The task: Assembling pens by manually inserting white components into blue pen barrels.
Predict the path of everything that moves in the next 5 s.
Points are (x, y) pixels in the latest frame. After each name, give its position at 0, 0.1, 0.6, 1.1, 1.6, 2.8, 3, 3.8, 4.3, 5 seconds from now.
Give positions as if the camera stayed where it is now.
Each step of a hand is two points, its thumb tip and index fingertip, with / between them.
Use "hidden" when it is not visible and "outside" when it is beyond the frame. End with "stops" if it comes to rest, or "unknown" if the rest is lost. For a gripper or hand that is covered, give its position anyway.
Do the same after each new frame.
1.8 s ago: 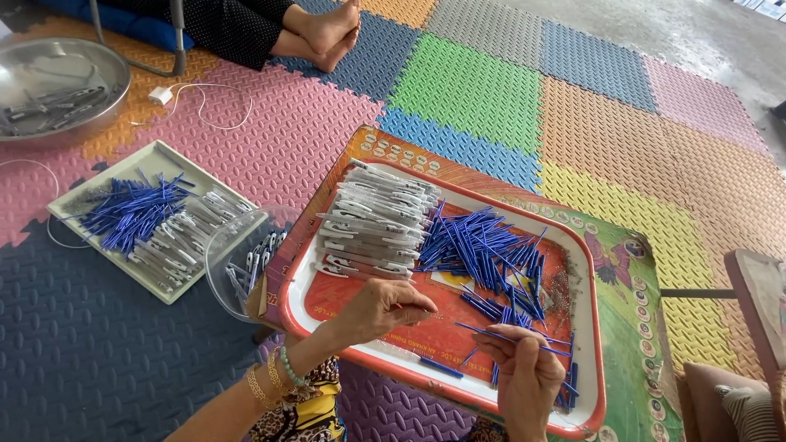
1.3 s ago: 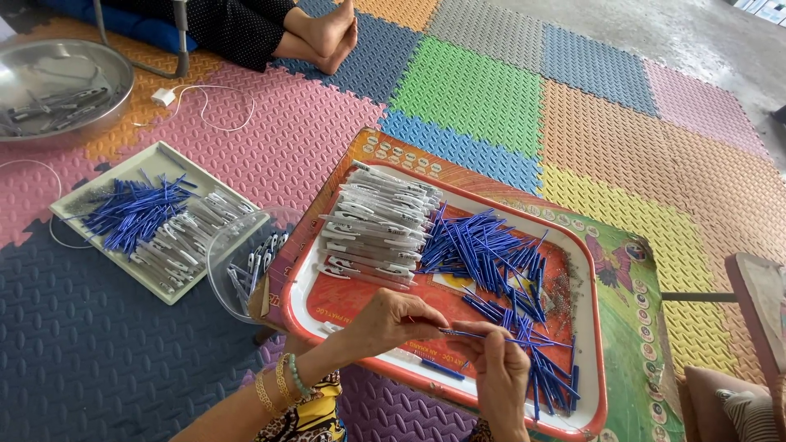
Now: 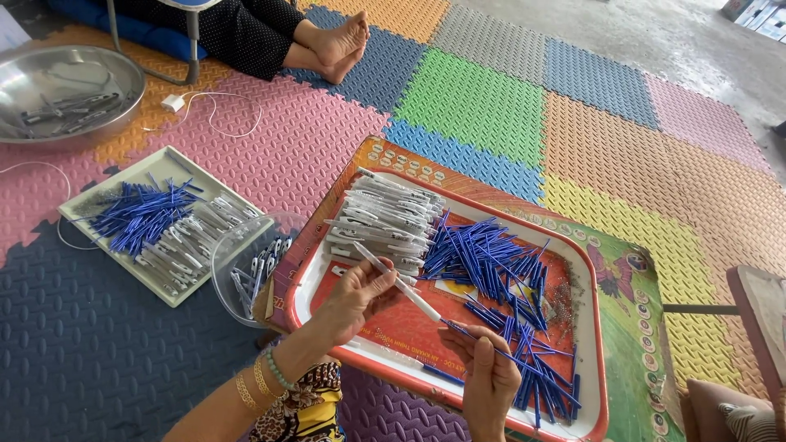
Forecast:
white pen barrel: (399, 284) (403, 286) (410, 294) (427, 313) (426, 301) (413, 320) (408, 319) (390, 311) (402, 313) (407, 310)
thin blue ink refill: (501, 354) (501, 352) (511, 337) (511, 318) hidden hidden hidden hidden hidden hidden
short blue pen plunger: hidden hidden hidden hidden (480, 315) (476, 319) (469, 315) (448, 303) (449, 308) (440, 304)
left hand: (391, 277)/(391, 268) (395, 281)/(396, 272) (397, 290)/(399, 282) (440, 324)/(446, 298) (434, 315)/(443, 300) (425, 328)/(443, 315) (418, 328)/(437, 312) (399, 320)/(415, 302) (409, 324)/(423, 302) (413, 323)/(429, 300)
right hand: (481, 341)/(468, 328) (481, 339)/(465, 326) (479, 325)/(458, 309) (471, 318)/(455, 306) (483, 325)/(493, 323) (488, 322)/(485, 312) (480, 314)/(475, 310) (456, 307)/(453, 288) (450, 312)/(452, 300) (440, 321)/(445, 297)

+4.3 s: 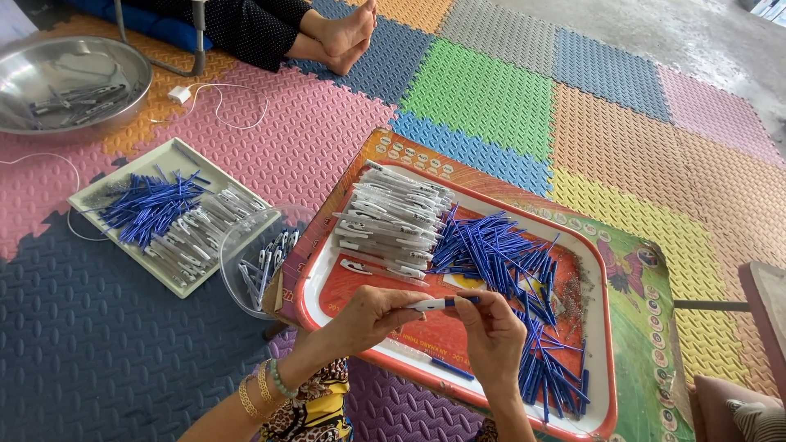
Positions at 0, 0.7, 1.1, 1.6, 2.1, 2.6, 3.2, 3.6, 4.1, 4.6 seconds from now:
white pen barrel: (411, 306) (416, 302) (418, 309) (424, 308) (425, 307) (422, 313) (420, 310) (425, 315) (430, 324) (412, 318)
short blue pen plunger: (458, 301) (450, 297) (452, 305) (457, 302) (460, 303) (456, 310) (453, 306) (460, 312) (468, 314) (475, 316)
left hand: (418, 317)/(432, 295) (422, 316)/(439, 293) (424, 321)/(438, 299) (430, 319)/(447, 302) (427, 320)/(440, 298) (429, 327)/(444, 305) (423, 316)/(436, 314) (430, 326)/(443, 303) (432, 336)/(443, 314) (422, 328)/(441, 308)
right hand: (459, 305)/(461, 293) (450, 314)/(455, 290) (452, 309)/(453, 297) (459, 315)/(457, 294) (467, 302)/(464, 300) (456, 312)/(452, 302) (459, 308)/(451, 299) (468, 308)/(459, 309) (470, 317)/(462, 348) (511, 308)/(491, 320)

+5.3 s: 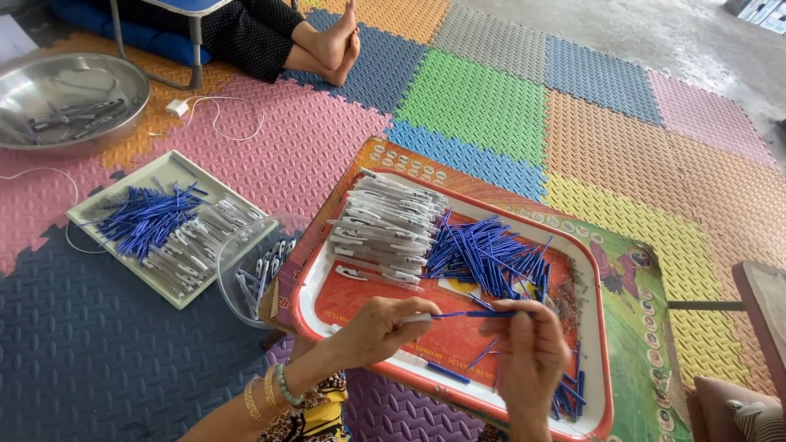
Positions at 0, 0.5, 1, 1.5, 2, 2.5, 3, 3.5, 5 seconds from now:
white pen barrel: (405, 318) (404, 314) (402, 314) (400, 311) (403, 311) (397, 306) (395, 309) (404, 312) (256, 263)
short blue pen plunger: (496, 314) (493, 311) (462, 310) (456, 309) (457, 308) (473, 302) (453, 304) (454, 308) hidden
left hand: (428, 325)/(439, 316) (422, 322)/(425, 312) (420, 329)/(428, 307) (417, 324)/(423, 302) (422, 325)/(427, 303) (411, 319)/(417, 301) (410, 322)/(416, 303) (420, 325)/(426, 305) (276, 263)/(259, 242)
right hand: (517, 317)/(509, 307) (511, 317)/(501, 306) (472, 314)/(475, 296) (459, 313)/(460, 299) (456, 312)/(456, 297) (484, 306)/(486, 288) (457, 309)/(462, 291) (452, 313)/(455, 296) (403, 331)/(399, 319)

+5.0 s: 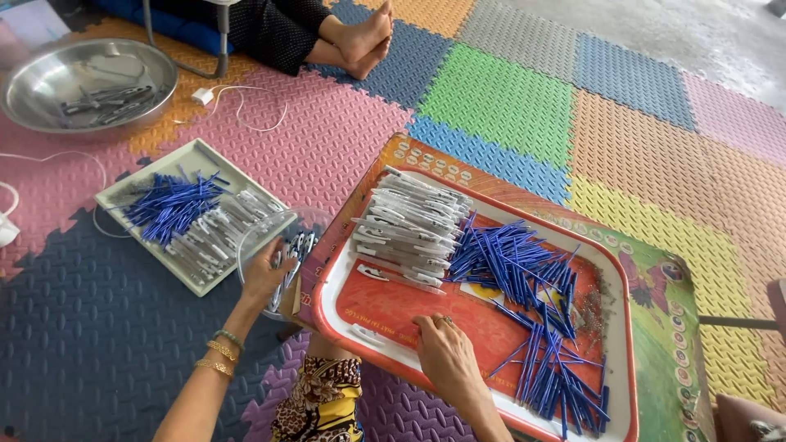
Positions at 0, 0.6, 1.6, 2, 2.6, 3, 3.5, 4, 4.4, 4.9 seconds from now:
white pen barrel: (386, 343) (386, 343) (386, 343) (386, 343) (386, 343) (386, 343) (409, 350) (419, 294) (429, 291) (441, 313)
thin blue ink refill: hidden hidden (484, 312) (517, 305) (521, 313) (511, 312) (518, 318) (523, 346) (511, 361) (519, 349)
left hand: (298, 257)/(281, 234) (437, 333)/(444, 322) (415, 284)/(417, 283) (429, 288)/(434, 286) (435, 291)/(439, 287) (437, 299)/(442, 298) (403, 350)/(408, 333) (424, 289)/(435, 285) (431, 281)/(434, 283) (437, 323)/(428, 314)
right hand: (422, 333)/(418, 320) (436, 343)/(450, 328) (467, 305)/(468, 309) (520, 306)/(519, 298) (521, 313)/(523, 307) (514, 316)/(513, 307) (509, 317)/(510, 310) (500, 339)/(504, 333) (499, 355)/(505, 347) (505, 344)/(509, 336)

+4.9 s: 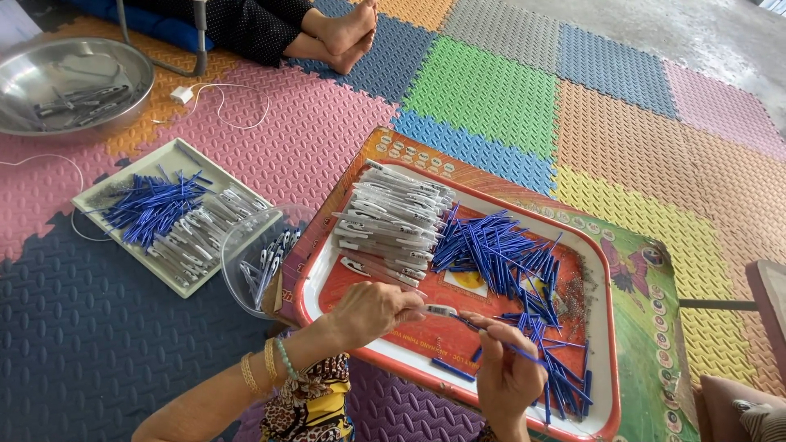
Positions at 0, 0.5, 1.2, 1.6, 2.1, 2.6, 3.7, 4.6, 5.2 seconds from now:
white pen barrel: (424, 307) (427, 308) (431, 301) (435, 307) (436, 311) (433, 311) (329, 245) hidden hidden
thin blue ink refill: (501, 340) (467, 304) hidden hidden hidden hidden hidden hidden hidden
thin blue ink refill: hidden hidden hidden hidden hidden hidden hidden (528, 312) (549, 347)
short blue pen plunger: (453, 370) (453, 370) (479, 328) (483, 329) (498, 309) (492, 309) hidden hidden hidden
left hand: (422, 318)/(413, 309) (437, 315)/(447, 305) (442, 320)/(453, 289) (450, 318)/(466, 297) (447, 323)/(465, 304) (445, 323)/(457, 308) (338, 258)/(352, 243) (360, 276)/(360, 263) (436, 337)/(439, 329)
right hand: (487, 336)/(491, 327) (450, 312)/(450, 291) (478, 341)/(474, 323) (477, 332)/(477, 304) (519, 310)/(506, 301) (495, 312)/(492, 296) (507, 318)/(509, 297) (506, 315)/(510, 297) (510, 344)/(495, 334)

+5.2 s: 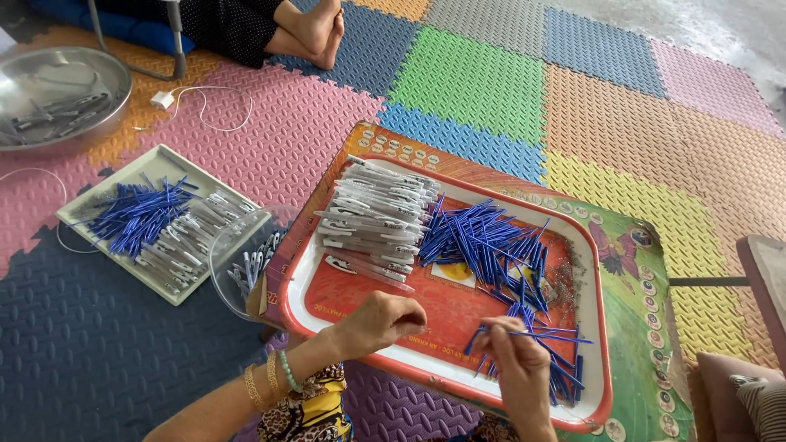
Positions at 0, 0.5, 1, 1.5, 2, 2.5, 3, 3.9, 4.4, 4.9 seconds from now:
white pen barrel: (370, 274) (370, 274) (370, 276) (397, 273) (407, 284) (410, 288) (416, 320) (422, 287) (435, 311) (433, 315)
thin blue ink refill: (536, 335) (496, 338) (490, 339) (499, 344) (504, 349) (498, 359) (503, 328) hidden hidden hidden
short blue pen plunger: hidden hidden hidden hidden hidden hidden hidden (526, 278) (487, 305) (489, 306)
left hand: (422, 331)/(425, 323) (432, 340)/(436, 329) (374, 294)/(382, 271) (395, 260)/(388, 220) (392, 268)/(384, 247) (394, 274)/(385, 256) (424, 339)/(433, 304) (422, 299)/(437, 289) (437, 314)/(454, 296) (437, 331)/(452, 296)
right hand: (497, 335)/(482, 325) (455, 341)/(458, 334) (451, 342)/(453, 338) (461, 340)/(463, 329) (472, 335)/(476, 323) (460, 337)/(466, 329) (449, 324)/(451, 315) (521, 286)/(526, 266) (482, 318)/(476, 283) (490, 314)/(497, 284)

